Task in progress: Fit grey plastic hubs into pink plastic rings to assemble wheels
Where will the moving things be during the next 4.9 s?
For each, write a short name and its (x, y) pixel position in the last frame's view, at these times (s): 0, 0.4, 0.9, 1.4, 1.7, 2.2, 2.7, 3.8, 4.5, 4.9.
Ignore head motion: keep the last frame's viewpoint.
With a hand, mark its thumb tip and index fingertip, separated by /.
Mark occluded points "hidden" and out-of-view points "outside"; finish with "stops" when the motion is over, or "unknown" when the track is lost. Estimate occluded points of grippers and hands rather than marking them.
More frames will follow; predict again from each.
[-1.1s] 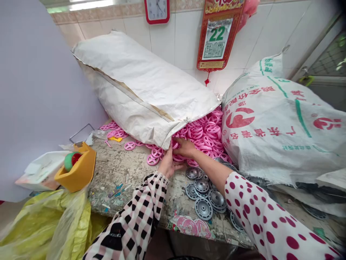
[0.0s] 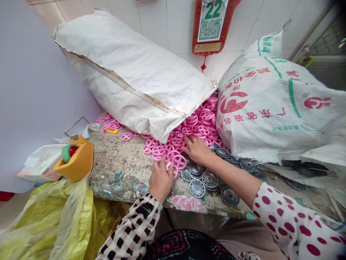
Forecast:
pink plastic ring: hidden hidden (168, 173) (180, 175) (174, 172) (182, 175) (192, 183) hidden hidden hidden
grey plastic hub: (197, 188) (197, 188) (197, 188) (197, 188) (196, 188) (194, 179) (192, 187) hidden hidden hidden
pink plastic ring: hidden hidden hidden hidden hidden hidden (176, 175) (178, 176) (178, 174) (196, 185)
grey plastic hub: hidden hidden (250, 191) (250, 191) (250, 191) (250, 191) (250, 191) (250, 191) (253, 193) (199, 190)
left hand: (172, 165)/(164, 157) (170, 169)/(162, 159) (166, 170)/(162, 162) (181, 171)/(179, 166) (174, 168)/(169, 163) (179, 174)/(176, 171) (192, 182)/(188, 179) (178, 180)/(176, 166) (176, 176)/(175, 172) (198, 186)/(195, 184)
right hand: (181, 147)/(183, 136) (179, 154)/(179, 150) (182, 158)/(180, 158) (195, 177)/(188, 174) (203, 197)/(196, 193) (202, 180)/(197, 177) (198, 186)/(195, 173) (225, 213)/(219, 211) (256, 192)/(256, 189) (207, 201)/(196, 193)

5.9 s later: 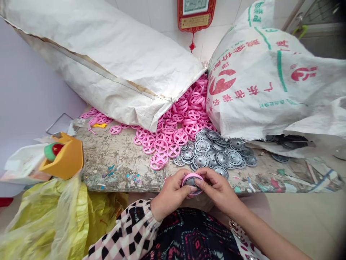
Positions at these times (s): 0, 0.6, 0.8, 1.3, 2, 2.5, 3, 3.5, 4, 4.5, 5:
pink plastic ring: (161, 157) (162, 159) (169, 158) (179, 175) (179, 176) (182, 177) (188, 201) hidden hidden hidden hidden
grey plastic hub: (201, 162) (201, 162) (203, 162) (196, 164) (179, 180) (182, 179) (188, 205) hidden hidden hidden hidden
pink plastic ring: (157, 163) (157, 163) (157, 163) (157, 163) (157, 163) (157, 163) (157, 163) (163, 161) (184, 168) (184, 173) (186, 173)
grey plastic hub: hidden hidden hidden hidden (203, 162) (203, 162) (203, 162) (203, 161) (192, 161) (184, 176) (186, 177)
left hand: (197, 188)/(196, 180) (160, 166)/(161, 167) (164, 168)/(167, 169) (174, 181)/(174, 175) (177, 182)/(176, 178) (181, 180)/(178, 176) (168, 175)/(169, 169) (163, 166)/(164, 167) (178, 165)/(177, 166) (186, 173)/(179, 170) (187, 174)/(184, 170)
right hand: (196, 179)/(193, 179) (199, 187)/(195, 186) (203, 165)/(207, 157) (198, 163)/(197, 161) (181, 179)/(178, 175) (182, 178)/(180, 172) (192, 204)/(189, 206) (204, 164)/(203, 153) (197, 161)/(195, 155) (185, 173)/(182, 168) (187, 173)/(184, 169)

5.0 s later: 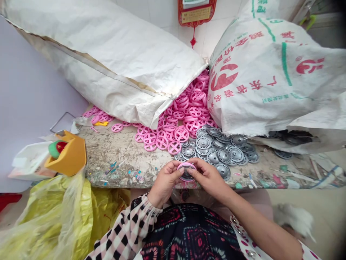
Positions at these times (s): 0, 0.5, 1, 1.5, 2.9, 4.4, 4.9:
pink plastic ring: (174, 147) (174, 147) (174, 147) (175, 147) (193, 171) (191, 197) hidden
grey plastic hub: (223, 172) (223, 172) (223, 172) (223, 172) (193, 176) hidden hidden
left hand: (187, 170)/(185, 166) (188, 170)/(183, 171) (189, 169)/(184, 168) (174, 157)/(176, 151) (195, 173)/(188, 170) (167, 148)/(166, 142) (162, 144)/(161, 142)
right hand: (188, 169)/(185, 165) (187, 171)/(184, 169) (191, 172)/(188, 166) (196, 190)/(192, 188) (195, 173)/(191, 166) (196, 191)/(190, 189) (184, 154)/(189, 147)

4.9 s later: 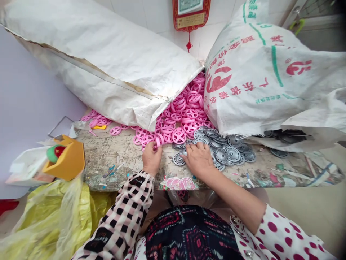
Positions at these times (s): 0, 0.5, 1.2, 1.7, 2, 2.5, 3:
pink plastic ring: (157, 143) (167, 156) (183, 167) (185, 198) hidden hidden hidden
grey plastic hub: (186, 152) (181, 157) (183, 169) (186, 202) hidden hidden hidden
pink plastic ring: hidden (160, 140) (160, 140) (160, 140) (159, 141) (166, 151) (176, 166)
grey plastic hub: hidden hidden hidden (187, 158) (186, 158) (182, 152) (177, 169)
left hand: (160, 146)/(159, 144) (166, 156)/(163, 155) (189, 174)/(182, 165) (174, 169)/(175, 165) (165, 148)/(161, 143) (166, 156)/(163, 157) (176, 167)/(173, 164)
right hand: (182, 155)/(187, 149) (179, 162)/(179, 149) (184, 166)/(182, 162) (189, 195)/(182, 192) (188, 168)/(185, 161) (188, 156)/(184, 153) (182, 168)/(180, 158)

